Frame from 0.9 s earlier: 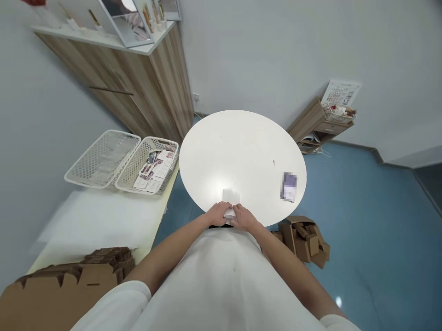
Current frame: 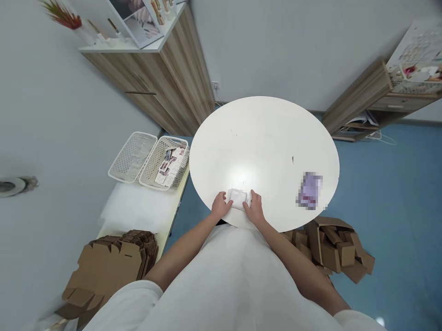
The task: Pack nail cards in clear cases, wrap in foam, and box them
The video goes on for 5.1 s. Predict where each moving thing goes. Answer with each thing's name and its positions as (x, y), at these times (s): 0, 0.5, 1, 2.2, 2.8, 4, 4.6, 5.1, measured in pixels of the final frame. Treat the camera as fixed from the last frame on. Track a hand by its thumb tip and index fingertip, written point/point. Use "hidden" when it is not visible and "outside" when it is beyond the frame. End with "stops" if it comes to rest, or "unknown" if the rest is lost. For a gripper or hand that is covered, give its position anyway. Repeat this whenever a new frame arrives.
white foam-wrapped packet: (238, 198) (236, 199) (206, 169) (200, 156) stops
brown cardboard mailer box: (102, 276) (102, 276) (102, 276) (102, 276) (102, 276) (93, 290) (76, 308) (86, 298)
left hand: (231, 202)/(226, 195) (230, 202)/(229, 199) (201, 179)/(200, 172) (204, 191)/(197, 181) (174, 231)/(173, 223) (125, 298)/(130, 289) (111, 321)/(116, 313) (117, 320)/(105, 307)
right hand: (245, 203)/(251, 190) (234, 213)/(241, 200) (200, 183)/(212, 170) (206, 189)/(217, 173) (192, 215)/(193, 209) (131, 260)/(127, 249) (105, 282)/(112, 257) (136, 258)/(129, 247)

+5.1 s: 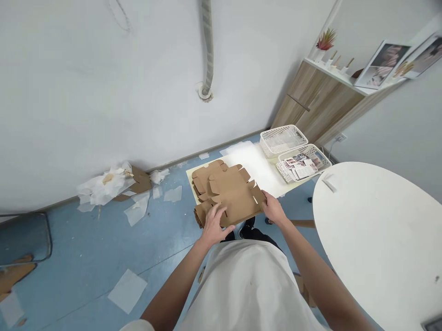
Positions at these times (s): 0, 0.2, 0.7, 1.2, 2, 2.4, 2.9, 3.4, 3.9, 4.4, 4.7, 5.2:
brown cardboard mailer box: (233, 195) (242, 198) (317, 219) (368, 247) (361, 242) (367, 244) (355, 239) (354, 239) (354, 239) (360, 243) (364, 241) (360, 244)
left hand: (233, 227)/(227, 209) (223, 211)/(206, 197) (278, 217)/(284, 209) (339, 224)/(337, 213) (336, 245)/(351, 237) (338, 245)/(358, 235) (324, 227)/(322, 218) (337, 231)/(333, 224) (339, 239)/(339, 220) (338, 251)/(346, 226) (340, 254)/(347, 226) (345, 261)/(348, 232)
right hand: (265, 204)/(260, 191) (275, 205)/(272, 192) (361, 251)/(357, 235) (400, 293)/(383, 285) (387, 257)/(383, 253) (375, 262)/(398, 256) (348, 266)/(368, 247) (341, 263)/(362, 244) (339, 263)/(357, 243) (381, 273)/(397, 279) (390, 275)/(385, 271) (371, 271)/(369, 268)

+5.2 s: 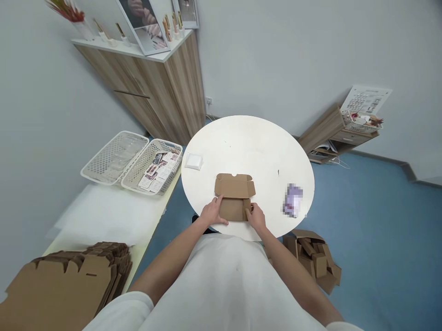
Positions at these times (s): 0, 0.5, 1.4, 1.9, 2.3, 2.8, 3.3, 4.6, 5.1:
white foam-wrapped packet: (194, 162) (194, 162) (194, 162) (194, 162) (194, 162) (194, 160) (210, 170) (248, 194) (248, 194)
brown cardboard mailer box: (234, 198) (237, 197) (245, 187) stops
left hand: (228, 226)/(223, 196) (229, 227)/(223, 195) (230, 198)/(227, 193) (225, 200)/(224, 194) (194, 186)/(189, 182) (193, 166)/(189, 159) (203, 173)/(203, 169) (228, 172)/(227, 175) (227, 167)/(234, 171)
right hand: (248, 210)/(249, 206) (246, 212)/(250, 208) (251, 209)/(256, 202) (252, 212)/(258, 208) (215, 204)/(216, 204) (199, 166)/(204, 164) (214, 178)/(217, 177) (270, 182)/(266, 183) (275, 177)/(260, 178)

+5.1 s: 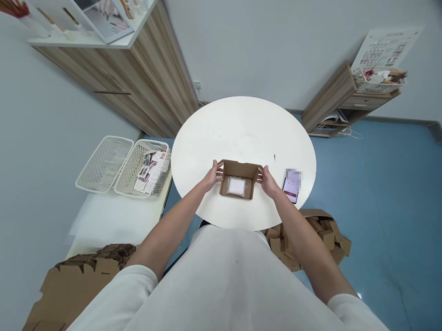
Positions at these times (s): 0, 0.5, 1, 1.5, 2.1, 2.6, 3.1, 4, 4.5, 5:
brown cardboard mailer box: (239, 180) (237, 193) (237, 194) (238, 191) (236, 190) (236, 190) (236, 189) (232, 204) (234, 203) (268, 223)
left hand: (214, 161)/(225, 163) (218, 183)/(226, 184) (227, 199)/(226, 190) (226, 199)/(222, 183) (223, 192)/(222, 179) (225, 191)/(223, 182) (221, 189)/(221, 185) (221, 204)/(220, 191) (220, 211)/(221, 191) (261, 222)/(258, 206)
right hand: (267, 166)/(252, 168) (257, 194)/(251, 189) (249, 206)/(251, 194) (254, 200)/(257, 187) (255, 188)/(252, 185) (255, 190)/(254, 184) (253, 191)/(254, 185) (245, 207)/(251, 199) (245, 209)/(252, 200) (279, 234)/(287, 228)

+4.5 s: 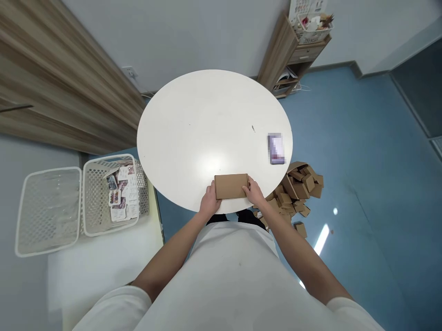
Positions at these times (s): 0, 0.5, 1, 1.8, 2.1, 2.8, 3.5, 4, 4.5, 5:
brown cardboard mailer box: (231, 186) (269, 189) (339, 200) hidden hidden hidden hidden hidden hidden hidden
white card of press-on nails: hidden hidden hidden hidden hidden hidden hidden (105, 207) (110, 205) (97, 214)
left hand: (221, 198)/(214, 180) (264, 191)/(254, 178) (334, 199)/(326, 188) (247, 195)/(240, 192) (221, 205)/(216, 200) (161, 250)/(158, 244) (118, 258)/(116, 250) (102, 215)/(108, 211) (98, 205)/(107, 199) (80, 229)/(90, 221)
right hand: (244, 187)/(246, 176) (280, 194)/(283, 186) (343, 211)/(353, 213) (269, 160)/(270, 151) (260, 159)/(264, 153) (174, 211)/(167, 203) (133, 229)/(130, 222) (112, 203)/(107, 198) (119, 207)/(112, 200) (104, 211)/(105, 206)

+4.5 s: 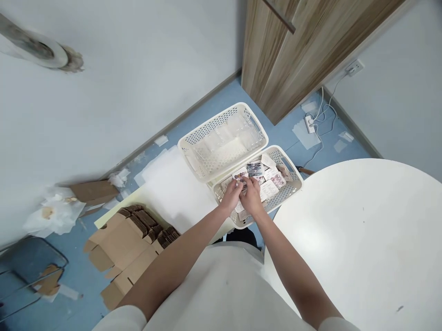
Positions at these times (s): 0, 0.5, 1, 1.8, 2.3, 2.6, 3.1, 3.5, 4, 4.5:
white card of press-on nails: (241, 183) (241, 197) (246, 310) outside outside outside outside outside outside outside
left hand: (243, 183)/(245, 178) (228, 200)/(230, 191) (235, 316)/(236, 299) outside outside outside outside outside outside outside/(337, 327)
right hand: (240, 190)/(242, 177) (245, 202)/(247, 193) outside/(256, 315) outside outside outside outside outside outside outside

